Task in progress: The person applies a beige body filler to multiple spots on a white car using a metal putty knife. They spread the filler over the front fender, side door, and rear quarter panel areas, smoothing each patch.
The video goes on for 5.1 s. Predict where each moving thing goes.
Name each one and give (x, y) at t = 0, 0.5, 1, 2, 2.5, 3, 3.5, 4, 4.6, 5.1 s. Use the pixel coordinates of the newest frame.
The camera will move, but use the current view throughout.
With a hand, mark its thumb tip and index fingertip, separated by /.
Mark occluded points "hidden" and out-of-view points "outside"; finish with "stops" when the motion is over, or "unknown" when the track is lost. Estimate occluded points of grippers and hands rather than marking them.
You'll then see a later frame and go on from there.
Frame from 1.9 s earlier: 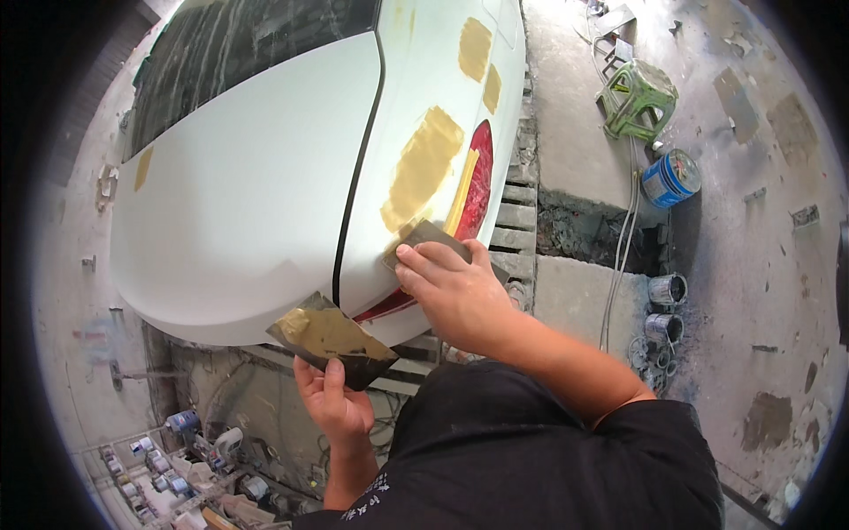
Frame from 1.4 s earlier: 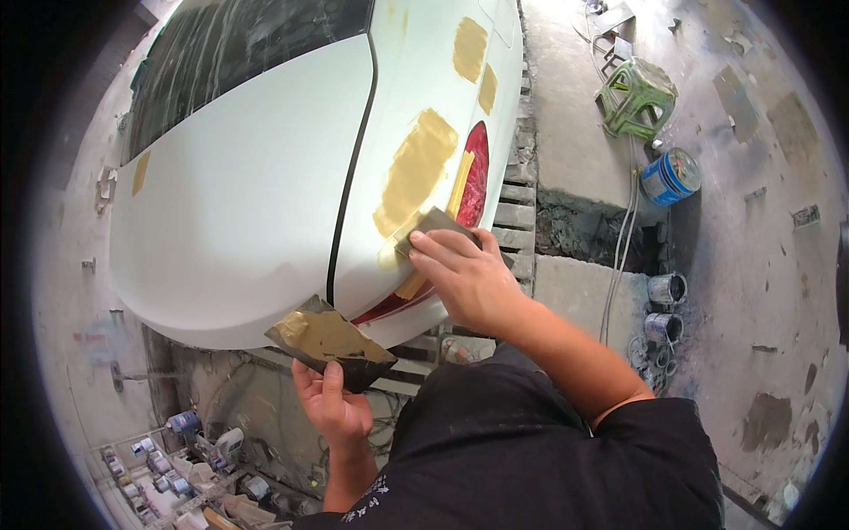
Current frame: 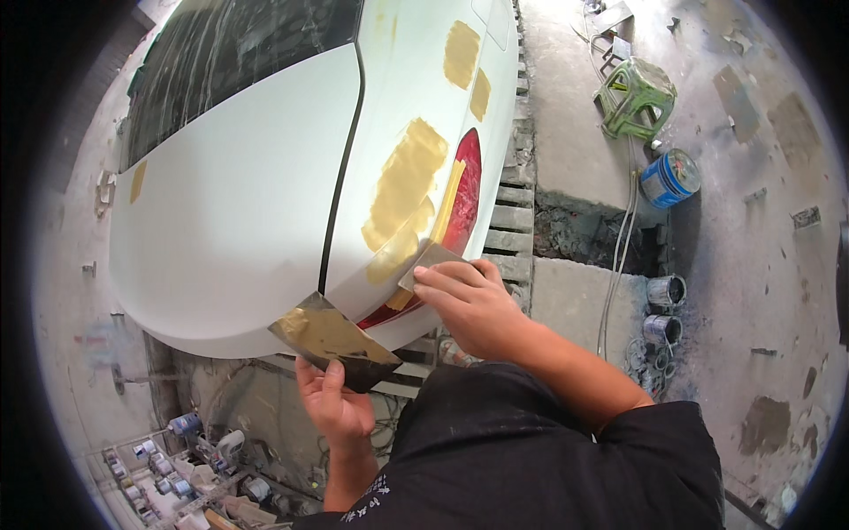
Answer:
small metal putty spreader: (435, 265) (426, 232) (427, 248) (444, 229) (454, 206) (455, 189) (450, 202) (430, 313) (517, 213) (587, 108)
metal palette with beige filler: (334, 341) (318, 354) (313, 364) (326, 350) (331, 340) (334, 338) (337, 337) (347, 326) (366, 271) (520, 154)
left hand: (334, 366)/(310, 331) (321, 380)/(291, 343) (314, 387)/(287, 353) (325, 373)/(300, 338) (331, 364)/(304, 332) (335, 363)/(308, 327) (335, 361)/(310, 326) (348, 353)/(325, 312) (373, 305)/(334, 267) (538, 183)/(493, 143)
right hand: (443, 310)/(418, 289) (439, 282)/(416, 250) (431, 299)/(412, 267) (454, 271)/(433, 240) (462, 251)/(439, 220) (463, 234)/(444, 201) (461, 237)/(438, 208) (449, 358)/(423, 340) (525, 249)/(515, 220) (605, 158)/(594, 134)

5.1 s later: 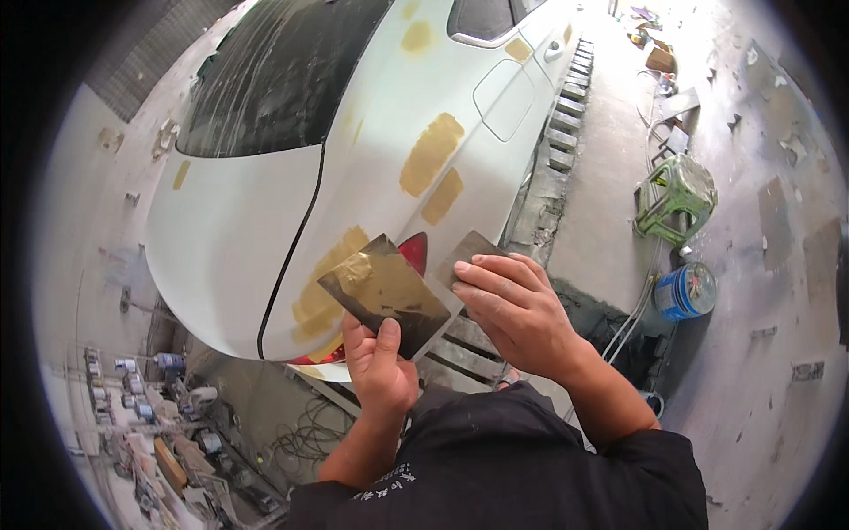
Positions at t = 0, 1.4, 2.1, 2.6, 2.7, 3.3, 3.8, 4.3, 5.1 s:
small metal putty spreader: (472, 258) (362, 125) (369, 149) (371, 142) (375, 134) (380, 111) (378, 97) (383, 86) (343, 124)
metal palette with beige filler: (385, 295) (264, 170) (261, 172) (262, 174) (262, 173) (263, 173) (264, 173) (265, 173) (267, 154)
left hand: (390, 323)/(364, 283) (255, 183)/(253, 165) (252, 187)/(250, 169) (252, 189)/(251, 171) (253, 187)/(251, 169) (253, 187)/(251, 170) (254, 189)/(251, 170) (254, 190)/(252, 171) (255, 174)/(252, 156)
right hand: (477, 311)/(459, 291) (377, 152)/(349, 156) (383, 182)/(357, 178) (383, 175)/(359, 172) (386, 169)/(361, 165) (394, 143)/(369, 142) (394, 126)/(368, 125) (401, 110)/(373, 112) (365, 145)/(338, 137)

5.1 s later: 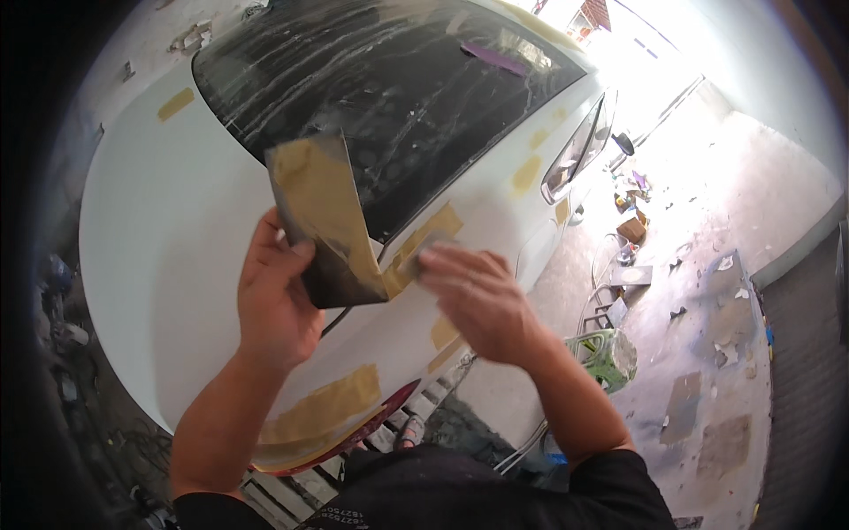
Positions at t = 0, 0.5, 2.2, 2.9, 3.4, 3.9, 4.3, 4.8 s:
small metal putty spreader: (438, 252) (440, 244) (461, 231) (480, 245) (483, 232) (492, 239) (438, 215) (498, 197)
metal palette with beige filler: (326, 221) (303, 205) (311, 209) (311, 210) (313, 210) (316, 210) (330, 209) (318, 204)
left hand: (296, 242)/(300, 203) (282, 223)/(287, 189) (290, 230)/(294, 194) (289, 229)/(295, 195) (292, 229)/(296, 196) (296, 232)/(298, 197) (317, 231)/(312, 195) (305, 223)/(298, 189)
right hand: (448, 295)/(427, 267) (438, 285)/(415, 253) (455, 277)/(424, 253) (478, 288)/(447, 265) (476, 267)/(451, 247) (488, 275)/(466, 256) (444, 272)/(415, 244) (501, 234)/(479, 215)

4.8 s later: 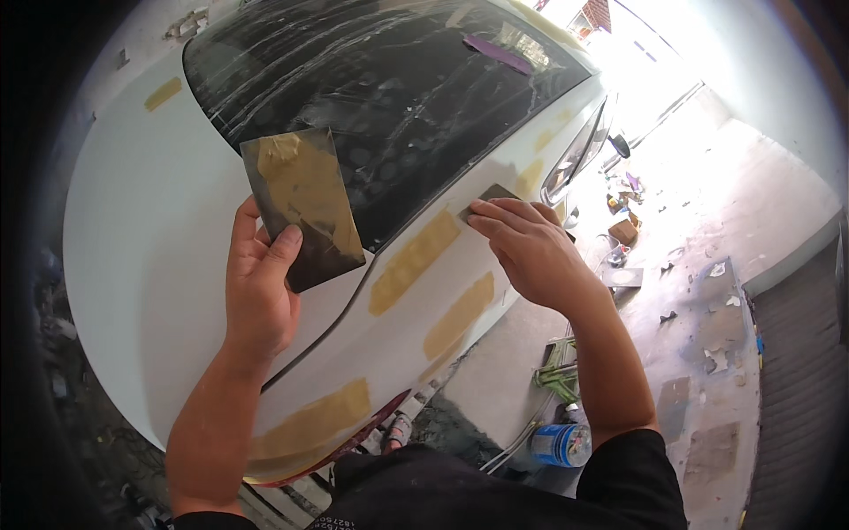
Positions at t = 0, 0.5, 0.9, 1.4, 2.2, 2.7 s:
small metal putty spreader: (499, 204) (496, 202) (493, 199) (502, 211) (490, 229) (426, 293)
metal palette with beige filler: (304, 208) (313, 214) (311, 214) (312, 218) (315, 219) (341, 254)
left hand: (289, 230)/(283, 191) (297, 237)/(294, 195) (297, 237)/(291, 197) (294, 241)/(290, 199) (297, 241)/(292, 197) (326, 279)/(314, 231)
right hand: (500, 243)/(478, 223) (496, 250)/(468, 229) (493, 243)/(464, 221) (500, 252)/(478, 233) (486, 272)/(458, 254) (433, 353)/(420, 335)

